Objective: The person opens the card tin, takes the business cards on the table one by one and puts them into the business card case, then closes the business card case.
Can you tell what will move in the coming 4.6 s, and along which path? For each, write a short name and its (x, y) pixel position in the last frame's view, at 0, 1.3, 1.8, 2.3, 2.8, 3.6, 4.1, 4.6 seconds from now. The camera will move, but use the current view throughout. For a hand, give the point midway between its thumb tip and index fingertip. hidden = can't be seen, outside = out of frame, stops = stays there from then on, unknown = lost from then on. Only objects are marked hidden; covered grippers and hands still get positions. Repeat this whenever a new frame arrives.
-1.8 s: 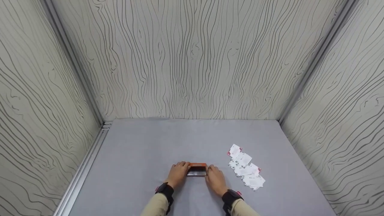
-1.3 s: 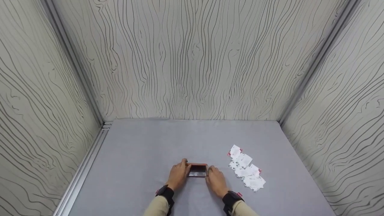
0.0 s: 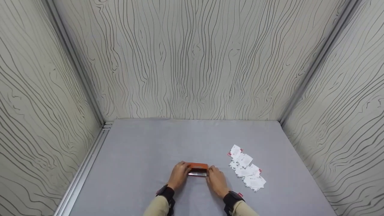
right hand: (212, 180) (211, 182) (226, 178) (245, 175) (248, 177) (251, 177) (250, 172) (245, 170)

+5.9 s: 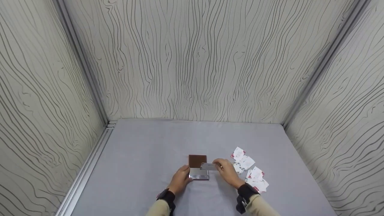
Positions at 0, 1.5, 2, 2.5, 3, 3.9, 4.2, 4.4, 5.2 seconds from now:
white business card with green pattern: (209, 167) (199, 168) (198, 170) stops
right hand: (219, 170) (207, 170) (206, 172) (207, 174) (207, 176) (219, 178) (222, 180) (225, 182) (243, 184)

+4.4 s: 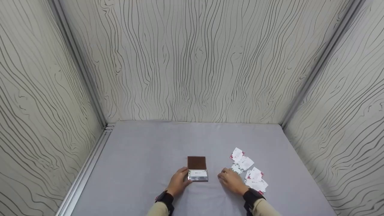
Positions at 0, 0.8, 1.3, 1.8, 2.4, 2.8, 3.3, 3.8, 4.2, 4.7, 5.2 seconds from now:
white business card with green pattern: hidden hidden (253, 182) (254, 182) (253, 183) (252, 183) (239, 178) (222, 173) (211, 168) (198, 170) (198, 171)
right hand: (224, 183) (243, 184) (255, 189) (261, 192) (261, 188) (260, 182) (247, 178) (231, 173) (220, 169) (208, 171) (207, 173)

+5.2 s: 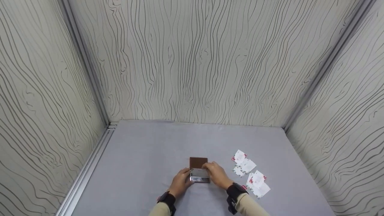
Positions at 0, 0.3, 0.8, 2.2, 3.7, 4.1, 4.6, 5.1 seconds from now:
right hand: (209, 174) (208, 174) (207, 177) (207, 181) (241, 181) (251, 181) (260, 184) (263, 186)

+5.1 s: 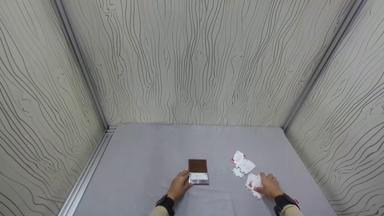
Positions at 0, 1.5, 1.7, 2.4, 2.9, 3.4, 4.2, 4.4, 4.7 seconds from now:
white business card with red flowers: (255, 183) (254, 187) (254, 188) (238, 180) (219, 174) (211, 171) (198, 172) stops
right hand: (262, 186) (260, 183) (258, 181) (246, 176) (230, 174) (221, 170) (208, 173) stops

